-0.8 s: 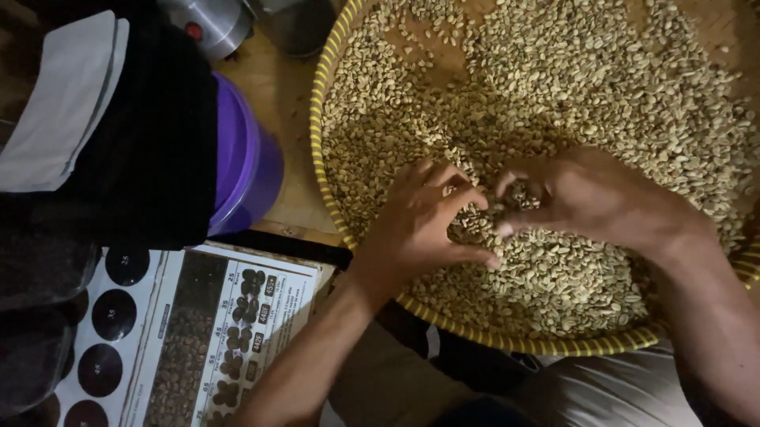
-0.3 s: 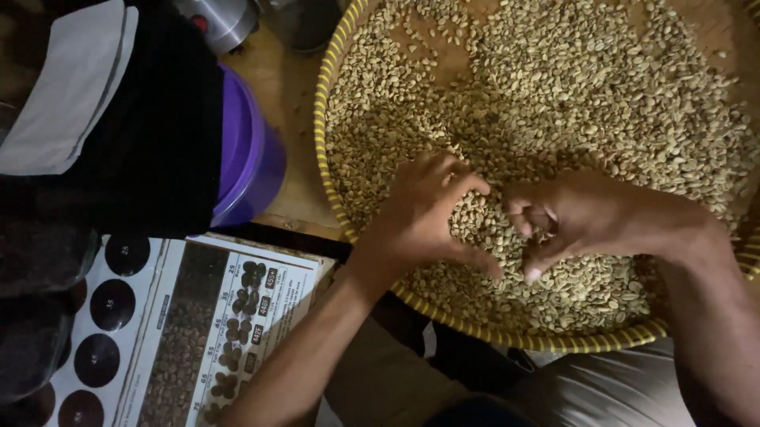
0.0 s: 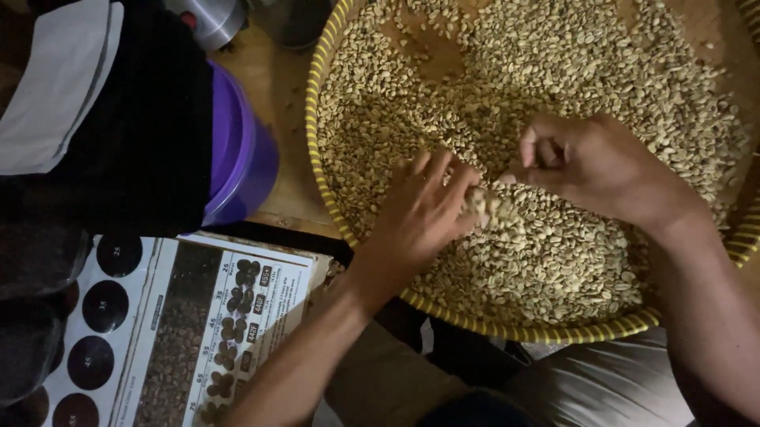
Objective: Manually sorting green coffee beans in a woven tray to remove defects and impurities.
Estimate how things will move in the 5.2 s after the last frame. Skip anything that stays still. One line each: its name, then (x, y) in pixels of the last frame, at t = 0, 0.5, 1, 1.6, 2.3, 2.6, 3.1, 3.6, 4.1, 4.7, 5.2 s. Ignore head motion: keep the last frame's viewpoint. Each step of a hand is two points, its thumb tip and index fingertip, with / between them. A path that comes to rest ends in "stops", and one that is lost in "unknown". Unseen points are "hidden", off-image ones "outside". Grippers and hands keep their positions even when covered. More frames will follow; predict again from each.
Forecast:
left hand: (484, 207)/(470, 186) (463, 180)/(463, 166) (459, 186)/(460, 179) (474, 196)/(468, 188) (473, 199)/(472, 189) (470, 199)/(469, 191) (471, 212)/(468, 208) (472, 219)/(472, 211) (475, 216)/(474, 210) (473, 205)/(475, 196) (467, 204)/(470, 207)
right hand: (521, 173)/(537, 173) (518, 170)/(513, 166) (503, 196)/(504, 194) (552, 208)/(535, 202) (553, 201)/(527, 204) (553, 182)/(546, 201) (542, 155)/(560, 196) (537, 159)/(549, 191) (534, 171)/(508, 180) (543, 170)/(502, 180) (537, 179)/(508, 184)

